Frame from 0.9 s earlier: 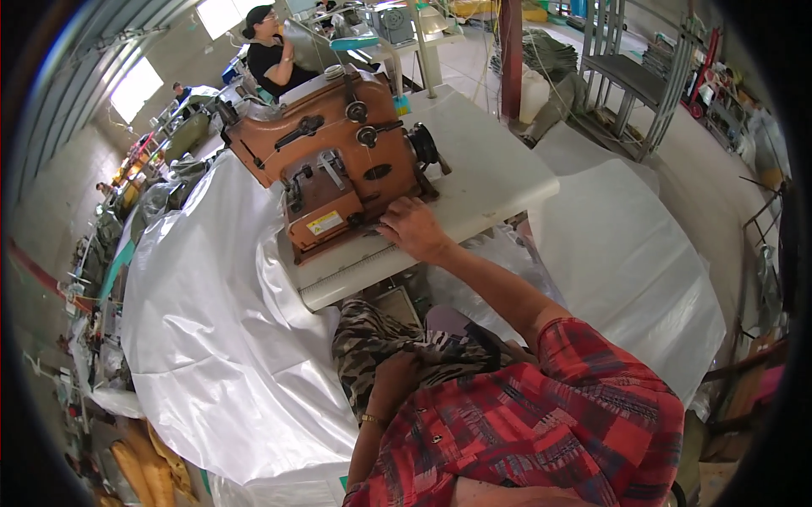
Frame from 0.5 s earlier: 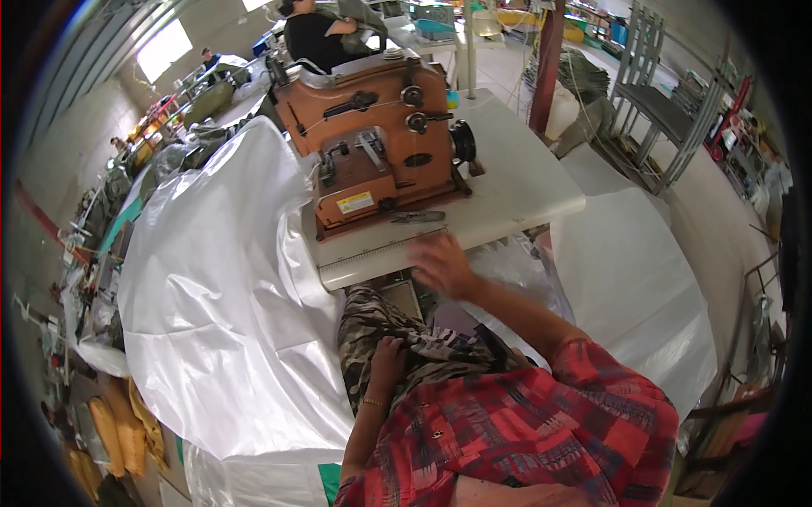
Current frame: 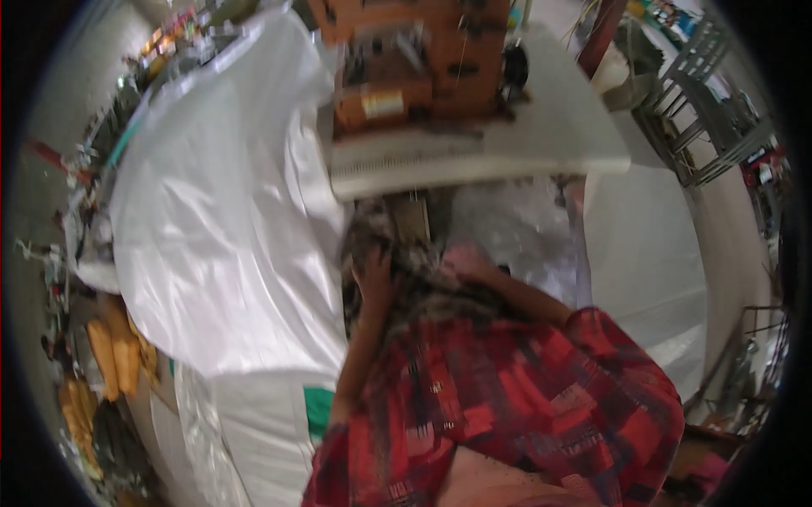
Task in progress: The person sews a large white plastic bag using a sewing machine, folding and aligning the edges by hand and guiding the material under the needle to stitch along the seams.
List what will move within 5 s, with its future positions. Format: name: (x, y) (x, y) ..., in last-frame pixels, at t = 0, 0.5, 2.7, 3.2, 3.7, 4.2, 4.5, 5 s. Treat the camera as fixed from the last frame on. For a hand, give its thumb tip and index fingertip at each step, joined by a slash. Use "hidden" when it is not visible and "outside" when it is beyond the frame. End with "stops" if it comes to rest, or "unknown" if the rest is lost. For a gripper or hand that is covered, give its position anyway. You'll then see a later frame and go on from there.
large white plastic bag: (231, 203) (231, 203) (231, 203) (231, 203) (231, 203) (231, 203) (231, 203) (237, 259)
left hand: (402, 277)/(390, 253) (402, 282)/(386, 258) (382, 274)/(368, 254) (391, 275)/(378, 254) (394, 274)/(380, 253) (398, 272)/(381, 252) (398, 269)/(383, 250) (395, 291)/(380, 265)
right hand: (446, 272)/(450, 266) (439, 276)/(443, 270) (455, 252)/(459, 252) (456, 248)/(463, 246) (403, 196)/(400, 191) (364, 161)/(361, 147) (289, 180)/(278, 144) (263, 183)/(259, 142)

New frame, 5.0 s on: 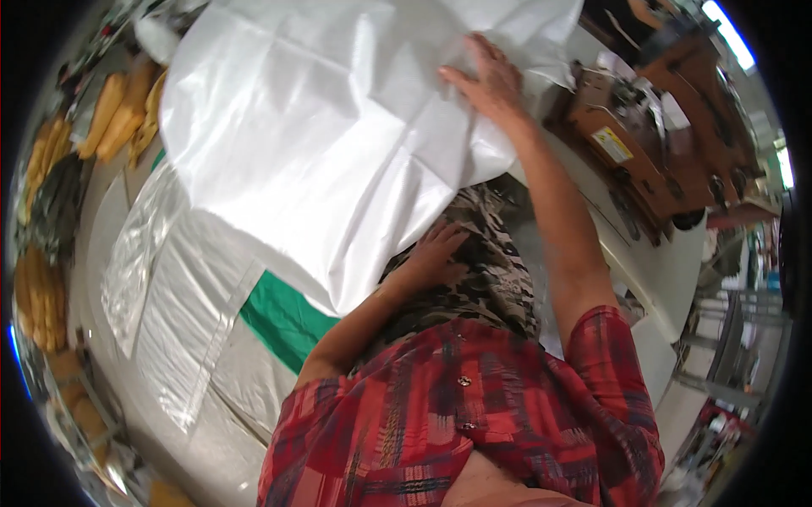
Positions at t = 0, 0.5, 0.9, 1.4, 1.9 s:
large white plastic bag: (343, 114) (371, 80) (367, 75) (362, 82) (365, 72)
left hand: (459, 268)/(464, 234) (207, 253)/(204, 253) (228, 200)/(226, 204) (259, 209)/(268, 214) (287, 229)/(301, 234)
right hand: (440, 73)/(468, 37) (447, 59)/(490, 22) (455, 64)/(496, 25) (451, 67)/(488, 29) (444, 73)/(479, 36)

